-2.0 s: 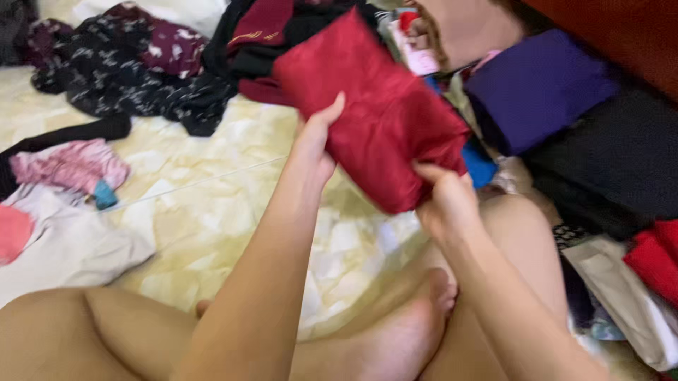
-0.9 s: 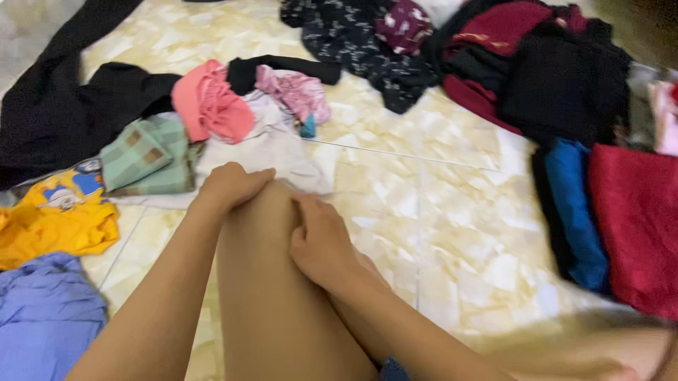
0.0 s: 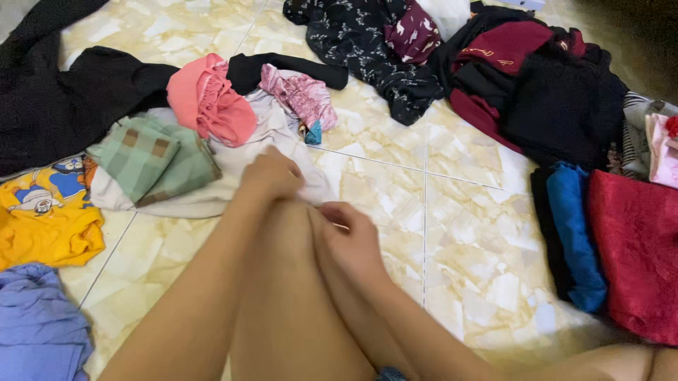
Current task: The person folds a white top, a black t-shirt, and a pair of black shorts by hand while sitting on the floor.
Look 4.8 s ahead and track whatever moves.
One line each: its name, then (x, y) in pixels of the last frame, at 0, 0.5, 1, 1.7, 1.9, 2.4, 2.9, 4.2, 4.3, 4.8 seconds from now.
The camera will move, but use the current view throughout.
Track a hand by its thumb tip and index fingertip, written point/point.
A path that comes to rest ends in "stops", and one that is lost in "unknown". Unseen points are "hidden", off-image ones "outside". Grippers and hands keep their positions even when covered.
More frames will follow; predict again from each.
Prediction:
white buttoned top: (249, 159) (303, 151) (499, 267) (566, 357) (600, 363) (585, 371) (622, 373) (577, 365) (575, 364) (613, 374)
left hand: (295, 186)/(298, 181) (402, 170)/(407, 172) (550, 296)/(542, 265) outside outside outside outside outside outside outside
right hand: (323, 227)/(318, 209) (422, 193)/(383, 209) (657, 276)/(608, 276) outside outside outside outside outside outside outside

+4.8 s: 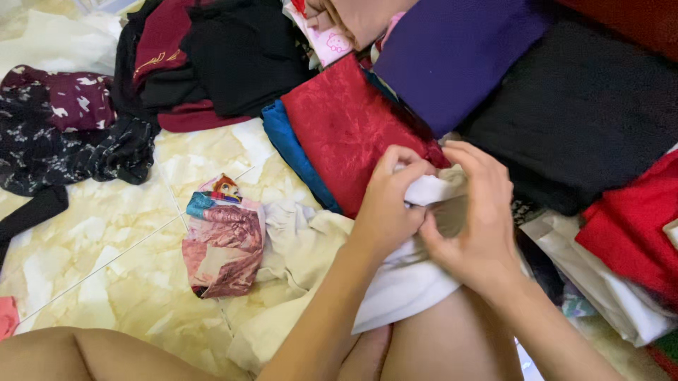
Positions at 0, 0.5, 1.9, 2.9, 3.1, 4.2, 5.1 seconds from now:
white buttoned top: (350, 270) (398, 234) (377, 258) (88, 207) (150, 173) (193, 211) (204, 243)
left hand: (421, 208)/(437, 184) (392, 200)/(381, 203) (311, 268)/(274, 246) outside (18, 268)/(26, 249) (208, 227)/(212, 225) (158, 197)/(181, 212)
right hand: (433, 218)/(446, 157) (444, 184)/(443, 154) (432, 203)/(435, 175) (283, 101)/(256, 85) (314, 150)/(293, 133) (206, 216)/(213, 202) (234, 237)/(194, 189)

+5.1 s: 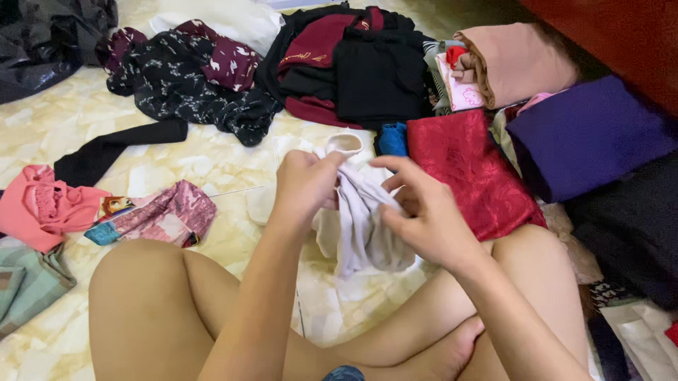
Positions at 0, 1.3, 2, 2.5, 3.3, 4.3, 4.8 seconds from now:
white buttoned top: (355, 212) (300, 211) (285, 235) (304, 201) (286, 241) (277, 223) (275, 227)
left hand: (339, 161)/(335, 180) (237, 191)/(295, 215) (264, 214)/(257, 214) (218, 217)/(216, 208) (227, 237)/(227, 232) (211, 215)/(195, 219) (208, 224)/(193, 226)
right hand: (388, 216)/(374, 166) (315, 216)/(299, 205) (322, 192)/(301, 217) (376, 165)/(363, 170) (366, 209)/(383, 237) (340, 236)/(347, 242) (354, 258)/(368, 271)

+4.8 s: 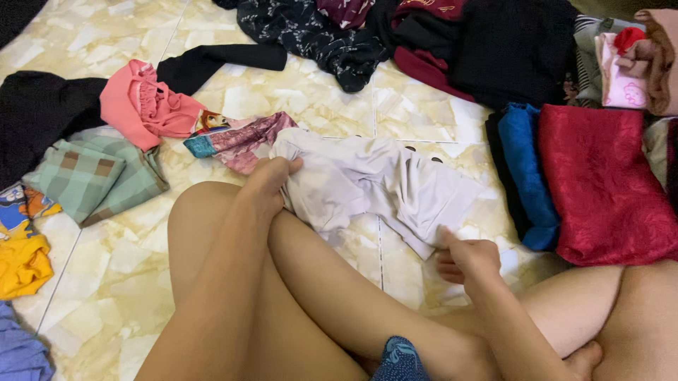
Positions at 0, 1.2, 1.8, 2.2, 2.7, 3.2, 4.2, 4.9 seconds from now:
white buttoned top: (371, 185) (373, 192) (399, 187) (394, 190) (404, 185) (392, 195) (465, 214) (470, 223)
left hand: (315, 165)/(291, 163) (271, 160)/(270, 165) (304, 208)/(280, 208) (305, 192)/(305, 188) (332, 173)/(290, 188) (302, 208)/(288, 196) (403, 218)/(379, 215) (444, 226)/(420, 224)
right hand: (441, 238)/(448, 255) (535, 198)/(559, 195) (421, 249)/(431, 213) (338, 254)/(351, 206) (382, 189)/(406, 183) (321, 248)/(339, 173) (490, 218)/(472, 222) (483, 246)/(506, 207)

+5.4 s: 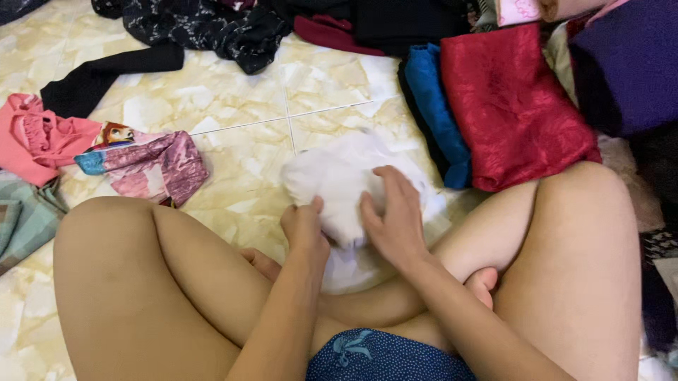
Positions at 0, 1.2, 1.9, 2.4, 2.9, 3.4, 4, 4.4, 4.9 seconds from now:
white buttoned top: (350, 182) (336, 177) (344, 173) (350, 183) (352, 197) (349, 198) (356, 190) (351, 189) (519, 47)
left hand: (324, 195)/(309, 198) (296, 213)/(277, 215) (274, 199)/(274, 192) (308, 225)/(291, 222) (313, 214)/(293, 219) (324, 212)/(302, 217) (313, 205)/(313, 219) (319, 200)/(324, 214) (291, 183)/(308, 194)
right hand: (366, 202)/(373, 174) (366, 225)/(395, 217) (410, 202)/(409, 195) (396, 209)/(412, 206) (392, 215)/(393, 207) (398, 220)/(424, 201) (384, 232)/(429, 203) (361, 195)/(366, 200) (539, 54)/(528, 65)

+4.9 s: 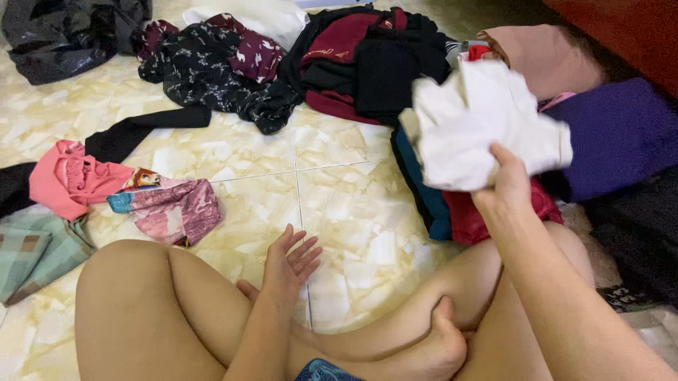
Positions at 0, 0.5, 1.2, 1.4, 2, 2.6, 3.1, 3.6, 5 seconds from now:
white buttoned top: (482, 125) (467, 171) stops
pink cartoon-print garment: (172, 207) (172, 207) (172, 207) (172, 207) (172, 207) (172, 207) (172, 207) (172, 207) (152, 217)
black t-shirt: hidden hidden outside outside outside outside hidden (269, 207) (331, 238)
left hand: (290, 229)/(305, 239) (326, 262)/(319, 266) (66, 305)/(69, 299) outside (20, 365)/outside outside outside (265, 247)/(241, 208) (218, 212)/(195, 209)
right hand: (493, 133)/(488, 140) (385, 276)/(390, 272) (73, 331)/(64, 306) (84, 317)/(78, 295) (92, 310)/(84, 291) (91, 309)/(79, 292) (89, 303)/(80, 270) (345, 192)/(340, 205) (416, 235)/(427, 229)

